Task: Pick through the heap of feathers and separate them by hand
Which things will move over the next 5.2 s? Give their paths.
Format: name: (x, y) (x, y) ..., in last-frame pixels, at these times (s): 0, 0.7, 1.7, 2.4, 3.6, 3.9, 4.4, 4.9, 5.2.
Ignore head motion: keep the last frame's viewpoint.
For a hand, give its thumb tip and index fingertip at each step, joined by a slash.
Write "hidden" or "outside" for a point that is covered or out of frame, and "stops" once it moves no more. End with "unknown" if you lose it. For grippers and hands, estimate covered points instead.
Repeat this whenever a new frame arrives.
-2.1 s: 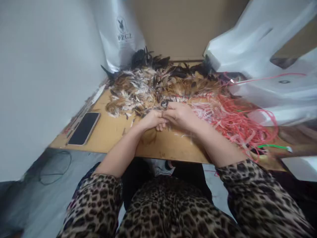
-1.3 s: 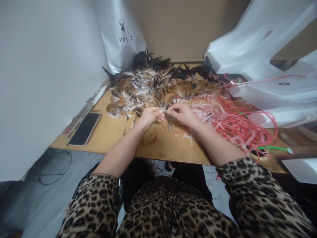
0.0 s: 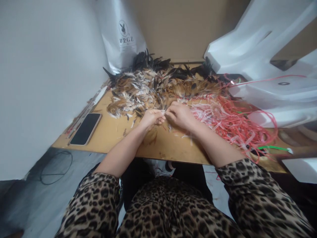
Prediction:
brown feather bundle with pale tied base: (165, 112) (170, 106) (171, 108) (170, 112) (169, 115) stops
left hand: (166, 112)/(165, 116) (168, 117)/(167, 119) (164, 110)/(165, 113) (168, 112)/(167, 115) (170, 117)/(167, 117) (168, 115)/(166, 115) (167, 115)/(164, 114) (167, 118)/(165, 115) (168, 119)/(166, 116)
right hand: (167, 113)/(167, 116) (169, 113)/(168, 112) (171, 109)/(175, 110) (166, 114)/(168, 115) (169, 112)/(168, 114) (170, 116)/(167, 115) (170, 115)/(169, 116) (170, 116)/(166, 115) (169, 117)/(167, 118)

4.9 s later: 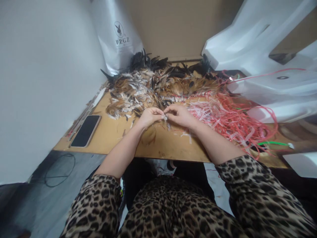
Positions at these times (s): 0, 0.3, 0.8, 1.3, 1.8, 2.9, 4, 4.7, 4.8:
brown feather bundle with pale tied base: (165, 115) (166, 115) (167, 115) (168, 114) (168, 111) (165, 107) (168, 111) stops
left hand: (165, 117)/(163, 115) (167, 119)/(164, 115) (165, 117)/(167, 116) (164, 116)/(164, 116) (166, 115)/(162, 115) (166, 109)/(163, 108) (170, 111)/(164, 110) (169, 111)/(165, 113) (170, 110)/(166, 113)
right hand: (168, 116)/(164, 114) (167, 116)/(165, 117) (167, 118)/(166, 119) (171, 115)/(169, 115) (172, 111)/(171, 112) (168, 112)/(165, 112) (168, 110)/(168, 110) (168, 109)/(170, 113) (169, 108)/(170, 112)

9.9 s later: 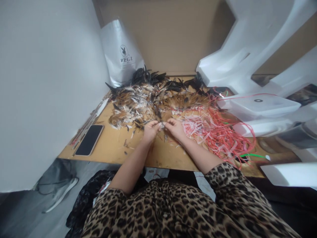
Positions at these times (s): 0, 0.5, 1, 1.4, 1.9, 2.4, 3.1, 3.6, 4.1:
brown feather bundle with pale tied base: (162, 124) (163, 123) (190, 101) (198, 101) (197, 103) (199, 102) hidden hidden hidden
left hand: (162, 123)/(159, 125) (163, 123)/(159, 125) (161, 122)/(160, 122) (161, 122)/(161, 123) (163, 122)/(162, 123) (161, 122)/(161, 123) (147, 116)/(148, 118) (143, 115)/(144, 116) (149, 118)/(149, 119)
right hand: (163, 123)/(166, 126) (164, 123)/(167, 126) (193, 103)/(196, 107) (197, 102)/(202, 106) (195, 108)/(197, 110) (200, 106)/(202, 109) (193, 102)/(192, 100) (158, 123)/(157, 123) (158, 117)/(159, 119)

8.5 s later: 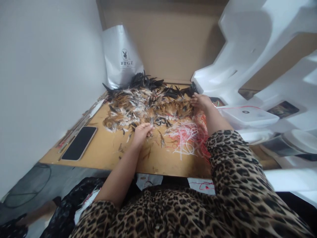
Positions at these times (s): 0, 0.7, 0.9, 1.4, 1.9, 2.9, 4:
small bunch of brown and grey feathers: (151, 118) (148, 118) (148, 118) (151, 121) (151, 121) (152, 120) (137, 120)
left hand: (153, 126)/(153, 127) (150, 125)/(151, 126) (151, 125)/(150, 125) (153, 127)/(152, 126) (153, 126)/(152, 127) (154, 128)/(154, 127) (137, 122)/(136, 123)
right hand: (194, 92)/(193, 96) (155, 119)/(157, 121) (149, 123)/(150, 124) (153, 124)/(153, 125) (153, 125)/(155, 126) (151, 124)/(155, 126) (152, 125)/(151, 126)

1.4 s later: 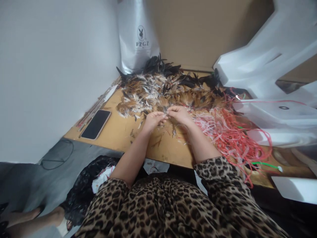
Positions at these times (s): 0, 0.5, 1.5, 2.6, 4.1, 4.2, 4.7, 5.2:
small bunch of brown and grey feathers: (164, 109) (165, 110) (166, 108) (150, 107) (157, 110) stops
left hand: (166, 116)/(165, 115) (166, 115)/(164, 116) (167, 117)/(166, 116) (149, 110)/(148, 110) (159, 115)/(159, 116) (160, 116)/(159, 116) (158, 115)/(157, 115) (156, 113)/(156, 114)

